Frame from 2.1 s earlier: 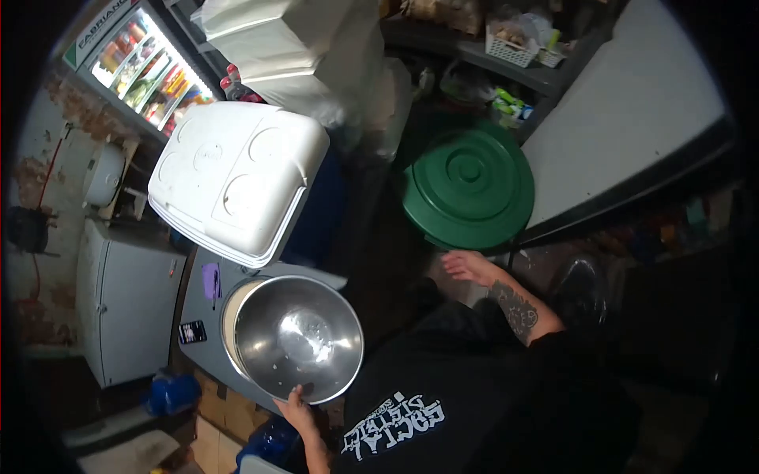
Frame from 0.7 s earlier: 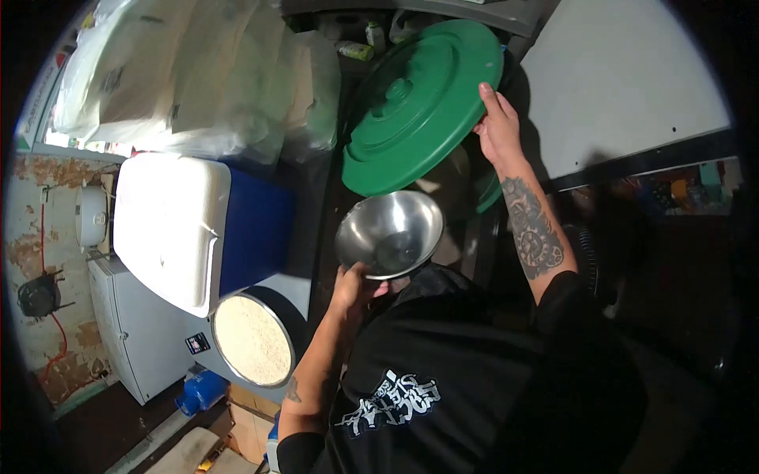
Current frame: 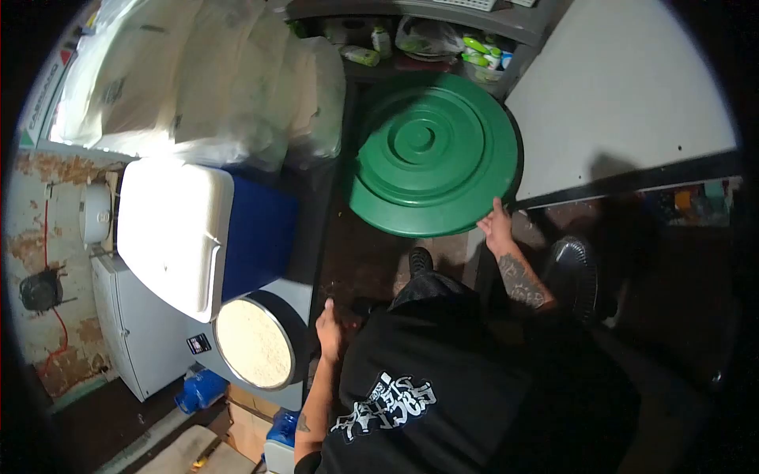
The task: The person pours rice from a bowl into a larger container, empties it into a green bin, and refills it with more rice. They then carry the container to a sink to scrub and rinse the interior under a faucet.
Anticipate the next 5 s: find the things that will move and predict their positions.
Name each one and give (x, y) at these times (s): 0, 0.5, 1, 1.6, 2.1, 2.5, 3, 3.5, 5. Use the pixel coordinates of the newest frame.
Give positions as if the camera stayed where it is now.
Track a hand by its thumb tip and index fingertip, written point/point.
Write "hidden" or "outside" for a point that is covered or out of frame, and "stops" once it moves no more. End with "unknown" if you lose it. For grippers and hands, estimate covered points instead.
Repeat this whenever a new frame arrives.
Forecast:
round green bin lid: (433, 154) (436, 164) (430, 166) (433, 176) (433, 176) (433, 176) (433, 176) (433, 176) hidden
steel bowl filled with rice: (254, 342) (254, 342) (254, 342) (254, 342) (252, 346) (258, 340) (258, 369) (214, 394) (193, 454)
left hand: (331, 301)/(342, 312) (346, 404)/(347, 406) (257, 398)/(255, 398) (251, 382)/(249, 380) (240, 385)/(240, 383) (227, 373)/(232, 371) (217, 379)/(228, 378) (187, 402)/(193, 399) outside/(206, 471)
right hand: (496, 197)/(489, 200) (478, 195)/(499, 179) (439, 228)/(440, 198) (413, 292)/(419, 295) (264, 310)/(263, 302) (260, 299)/(268, 298) (268, 347)/(278, 344) (211, 383)/(215, 381) (171, 442)/(175, 442)

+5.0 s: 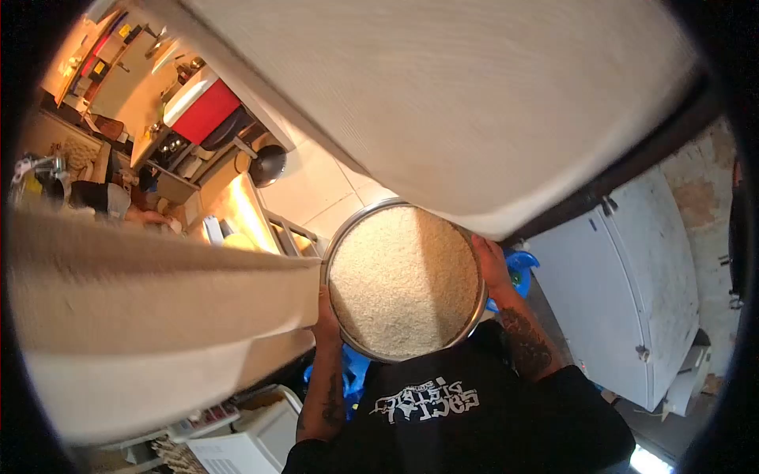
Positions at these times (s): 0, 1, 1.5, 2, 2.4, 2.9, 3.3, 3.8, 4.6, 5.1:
steel bowl filled with rice: (404, 281) (380, 287) (278, 265) (197, 293) (144, 313) (112, 323) (98, 341) (100, 362) stops
left hand: (320, 287)/(331, 284) (320, 330)/(332, 330) (253, 324)/(268, 322) (198, 350)/(204, 342) (148, 360)/(152, 354) (120, 362)/(125, 359) (104, 374)/(107, 369) (108, 392)/(110, 389) (65, 355)/(65, 356) (66, 296)/(69, 302)
right hand: (476, 237)/(463, 237) (424, 230)/(418, 236) (274, 191)/(279, 198) (170, 237)/(177, 244) (124, 264)/(130, 270) (98, 291)/(103, 294) (84, 316)/(87, 319) (90, 338)/(93, 338) (80, 307)/(86, 307) (85, 264)/(86, 263)

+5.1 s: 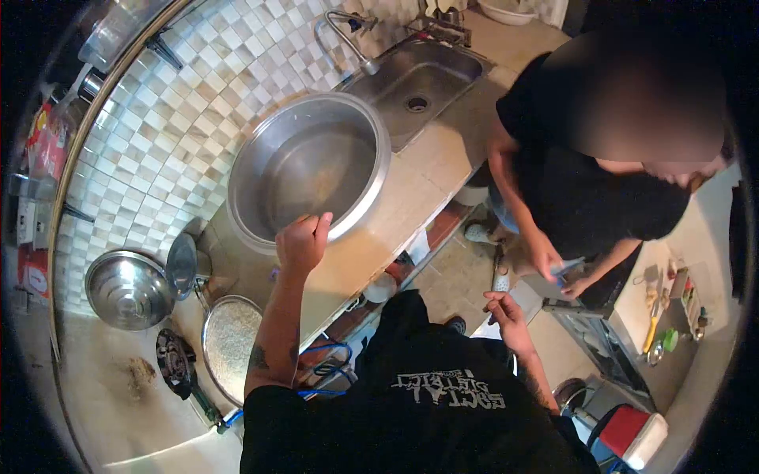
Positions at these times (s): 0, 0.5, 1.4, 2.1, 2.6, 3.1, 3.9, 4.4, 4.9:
large aluminum rice cooker pot: (308, 173) (309, 193) (312, 175) (310, 165) (354, 150) (405, 126) (413, 97) (411, 91) (414, 82)
left hand: (329, 217)/(316, 232) (334, 204)/(327, 176) (370, 214)/(380, 197) (294, 237)/(261, 230) (305, 217)/(303, 215) (387, 152)/(367, 158) (422, 58)/(412, 65) (421, 22)/(419, 29) (404, 12)/(408, 20)
right hand: (491, 304)/(486, 296) (462, 235)/(456, 226) (384, 145)/(382, 128) (383, 121)/(366, 125) (421, 91)/(410, 97) (444, 69)/(436, 76) (422, 67)/(407, 69) (426, 75)/(408, 74) (432, 80)/(420, 62)

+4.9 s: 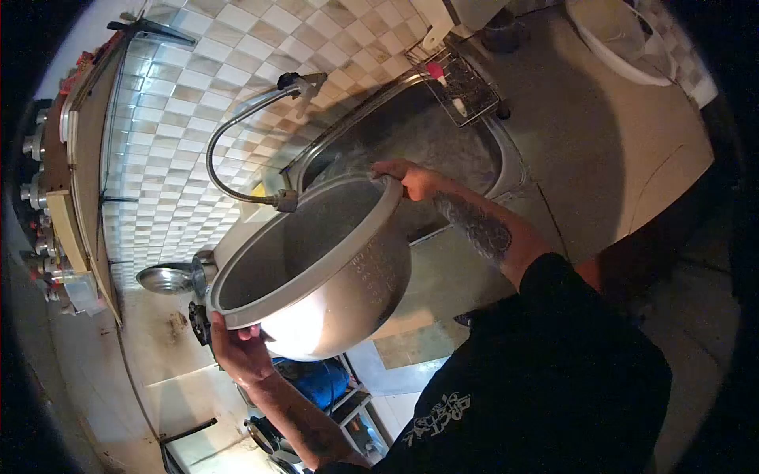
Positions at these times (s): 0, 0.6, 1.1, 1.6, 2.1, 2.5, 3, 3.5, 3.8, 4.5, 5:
large aluminum rice cooker pot: (313, 265) (302, 293) (302, 289) (332, 288) (339, 293) (339, 292) (345, 285) (347, 280) (349, 284) (358, 280) (361, 279)
dark scouring pad: hidden hidden hidden (464, 65) (399, 100) (333, 286) (334, 285) (334, 285) (335, 274) (363, 273) (361, 250)
flexible gooseneck faucet: (221, 129) (221, 129) (221, 129) (221, 129) (221, 129) (221, 129) (210, 144) (201, 157) stops
left hand: (209, 316)/(224, 306) (191, 317)/(202, 312) (205, 358)/(216, 350) (297, 375)/(292, 363) (318, 374)/(299, 375) (344, 298)/(326, 284) (285, 211)/(258, 214) (280, 254)/(267, 237) (351, 305)/(344, 286) (354, 280)/(352, 273) (354, 267)/(356, 253)
right hand: (390, 203)/(372, 177) (403, 238)/(383, 215) (388, 225)/(376, 207) (470, 98)/(462, 78) (402, 121)/(395, 83) (343, 265)/(315, 231) (381, 248)/(355, 209) (382, 243)/(366, 201) (378, 248)/(362, 205) (380, 251)/(366, 203) (380, 255)/(365, 204)

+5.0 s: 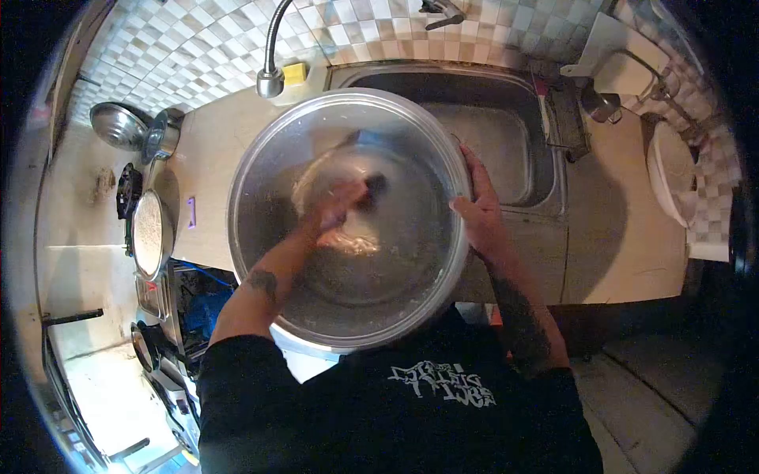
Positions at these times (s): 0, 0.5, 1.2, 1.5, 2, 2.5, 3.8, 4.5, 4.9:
large aluminum rice cooker pot: (350, 219) (357, 217) (354, 220) (351, 218) (348, 220) (342, 221) (332, 221) stops
dark scouring pad: (371, 190) (435, 239) (449, 212) (324, 302) (272, 227) (262, 244) (356, 111) (269, 283) (347, 130)
left hand: (356, 202)/(365, 190) (440, 261)/(437, 245) (467, 244)/(459, 209) (351, 321)/(341, 301) (259, 248)/(270, 231) (248, 254)/(260, 238) (358, 100)/(362, 107) (272, 291)/(280, 275) (285, 143)/(318, 131)
right hand: (455, 204)/(463, 148) (453, 185)/(462, 149) (456, 179)/(467, 146) (453, 178)/(465, 145) (445, 201)/(446, 147) (447, 199)/(451, 146) (426, 219)/(431, 169) (424, 228)/(436, 174) (424, 230)/(436, 176)

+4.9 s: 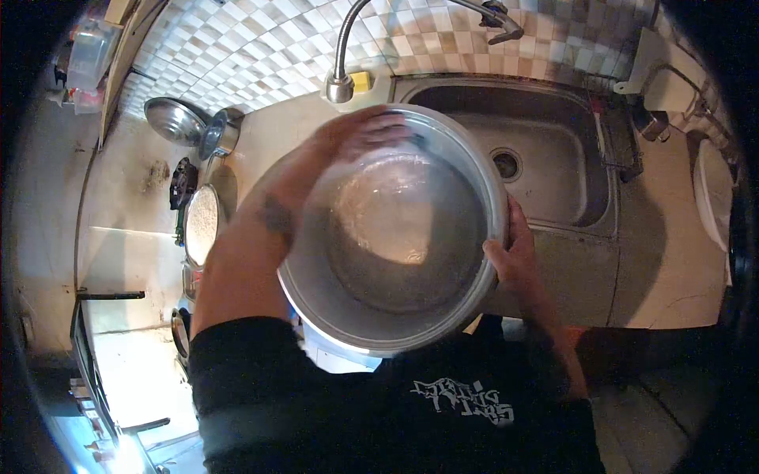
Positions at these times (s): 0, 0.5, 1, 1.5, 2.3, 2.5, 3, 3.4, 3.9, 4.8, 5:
dark scouring pad: (414, 141) (478, 228) (465, 191) (331, 209) (389, 181) (421, 159) (355, 249) (372, 244) (358, 197) (381, 281) (333, 219)
left hand: (353, 149)/(386, 139) (480, 228)/(487, 220) (479, 205)/(481, 194) (342, 225)/(342, 217) (390, 196)/(392, 189) (427, 173)/(424, 174) (354, 257)/(350, 236) (370, 252)/(371, 246) (362, 216)/(356, 208) (371, 291)/(374, 290) (336, 235)/(335, 235)

